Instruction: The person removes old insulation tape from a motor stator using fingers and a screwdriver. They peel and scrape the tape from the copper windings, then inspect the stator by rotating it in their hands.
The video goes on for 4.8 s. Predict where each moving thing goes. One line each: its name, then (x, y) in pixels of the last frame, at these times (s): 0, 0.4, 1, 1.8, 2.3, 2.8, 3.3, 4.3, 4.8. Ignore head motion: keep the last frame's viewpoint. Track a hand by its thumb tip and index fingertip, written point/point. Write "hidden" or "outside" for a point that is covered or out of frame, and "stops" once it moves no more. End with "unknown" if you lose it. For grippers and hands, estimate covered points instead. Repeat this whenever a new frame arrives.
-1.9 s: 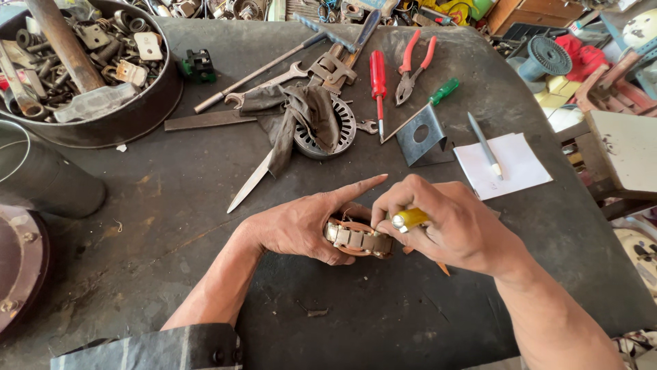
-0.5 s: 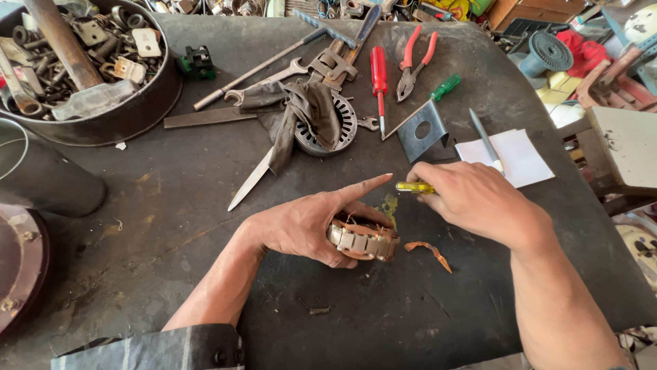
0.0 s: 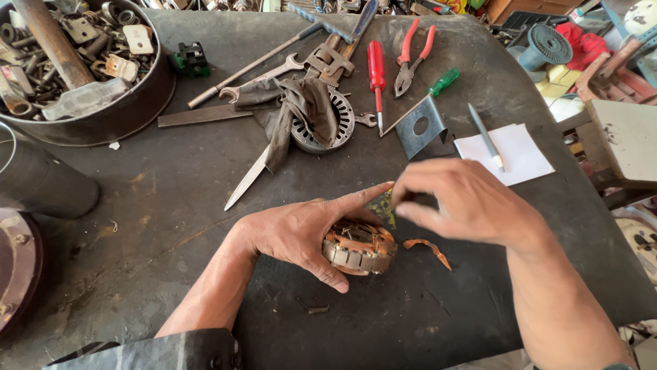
round motor stator with copper windings: (359, 248) (359, 252) (353, 283) (335, 248) stops
left hand: (344, 296)/(388, 180) (343, 301)/(384, 169) (334, 309)/(380, 211) (314, 207)/(330, 146) (311, 191)/(326, 146) (319, 189)/(327, 145) (322, 188)/(327, 145) (314, 189)/(325, 145) (317, 191)/(325, 146)
right hand: (401, 212)/(401, 200) (394, 272)/(385, 244) (389, 288)/(390, 268) (380, 260)/(356, 204) (368, 264)/(367, 250) (377, 263)/(380, 250) (376, 250)/(372, 236) (367, 209)/(374, 201) (368, 195)/(372, 190)

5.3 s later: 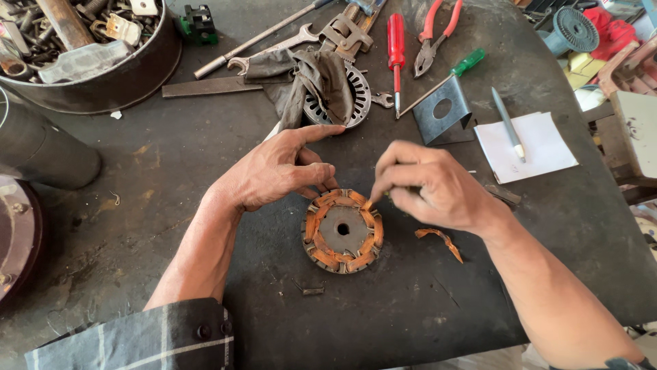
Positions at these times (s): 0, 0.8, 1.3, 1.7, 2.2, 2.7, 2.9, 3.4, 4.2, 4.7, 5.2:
round motor stator with copper windings: (343, 231) (342, 230) (341, 231) (341, 231) (341, 231) (328, 219) (324, 217) (327, 233) stops
short scrap of orange insulation tape: (369, 202) (389, 132) (389, 165) stops
right hand: (389, 193)/(378, 192) (397, 137)/(394, 127) (377, 241)/(371, 228) (371, 236)/(373, 226) (389, 248)/(363, 213) (366, 252)/(343, 194) (359, 248)/(342, 191) (364, 275)/(343, 223) (369, 268)/(358, 235) (370, 267)/(359, 234) (367, 268)/(354, 236)

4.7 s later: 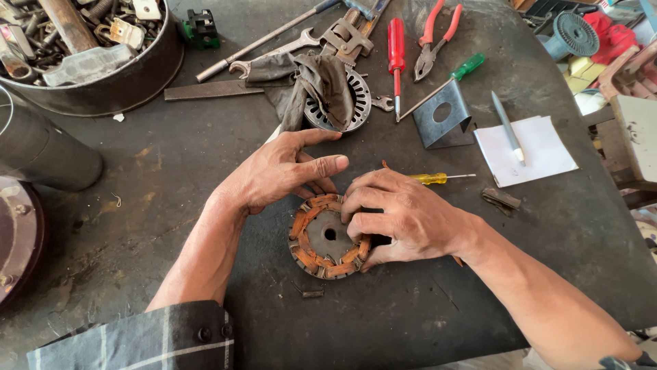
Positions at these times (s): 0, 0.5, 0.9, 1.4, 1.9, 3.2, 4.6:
right hand: (370, 270)/(359, 237) (367, 271)/(353, 239) (369, 270)/(352, 241) (368, 268)/(348, 241) (361, 250)/(356, 239) (353, 243)/(354, 233) (346, 254)/(341, 243)

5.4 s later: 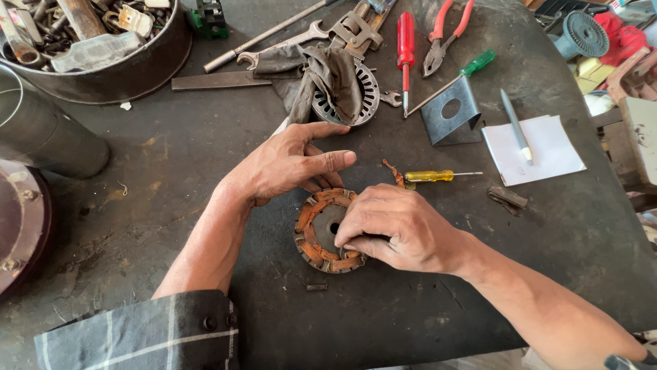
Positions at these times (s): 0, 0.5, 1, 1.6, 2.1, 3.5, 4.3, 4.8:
round motor stator with copper windings: (335, 230) (336, 230) (336, 230) (335, 230) (336, 230) (384, 152) (378, 152) (366, 155)
left hand: (353, 161)/(343, 131) (352, 162)/(345, 131) (347, 162)/(346, 129) (347, 162)/(345, 129) (344, 160)/(342, 128) (357, 141)/(371, 125) (359, 144)/(366, 122) (343, 126)/(359, 131)
right hand: (347, 254)/(344, 241) (352, 240)/(345, 226) (351, 242)/(347, 226) (349, 241)/(345, 225) (367, 244)/(358, 196) (377, 194)/(419, 100) (378, 194)/(427, 103) (380, 203)/(384, 140)

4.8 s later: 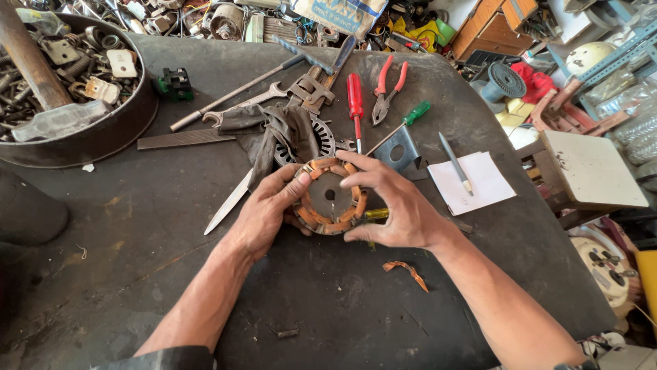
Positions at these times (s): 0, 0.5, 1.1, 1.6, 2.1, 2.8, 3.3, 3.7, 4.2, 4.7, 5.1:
round motor stator with copper windings: (330, 196) (327, 198) (324, 201) (319, 202) stops
left hand: (306, 172)/(322, 174) (303, 171)/(319, 177) (303, 171)/(321, 178) (297, 168)/(316, 175) (323, 181)/(313, 176) (318, 176)/(310, 173) stops
right hand: (348, 241)/(344, 182) (354, 223)/(347, 183) (352, 204)/(347, 177) (353, 199)/(339, 166) (344, 209)/(336, 171) (340, 222)/(325, 208) (351, 216)/(344, 205) (353, 224)/(347, 218) (355, 222)/(348, 217) (355, 229)/(347, 224) (347, 218)/(344, 207)

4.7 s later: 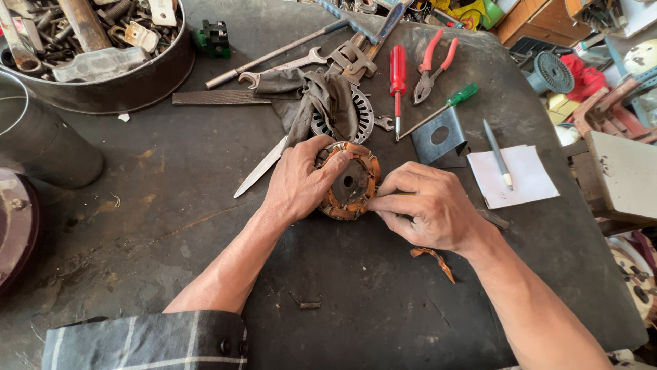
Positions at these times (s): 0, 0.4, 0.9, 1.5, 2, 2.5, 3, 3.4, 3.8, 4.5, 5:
right hand: (380, 210)/(374, 205) (374, 199)/(372, 187) (369, 196)/(373, 184) (376, 210)/(374, 202) (377, 214)/(374, 206) (379, 211)/(375, 202) (380, 210)/(376, 201) (373, 203)/(371, 190) (366, 207)/(367, 196) (361, 227)/(366, 211) (370, 217)/(375, 210)

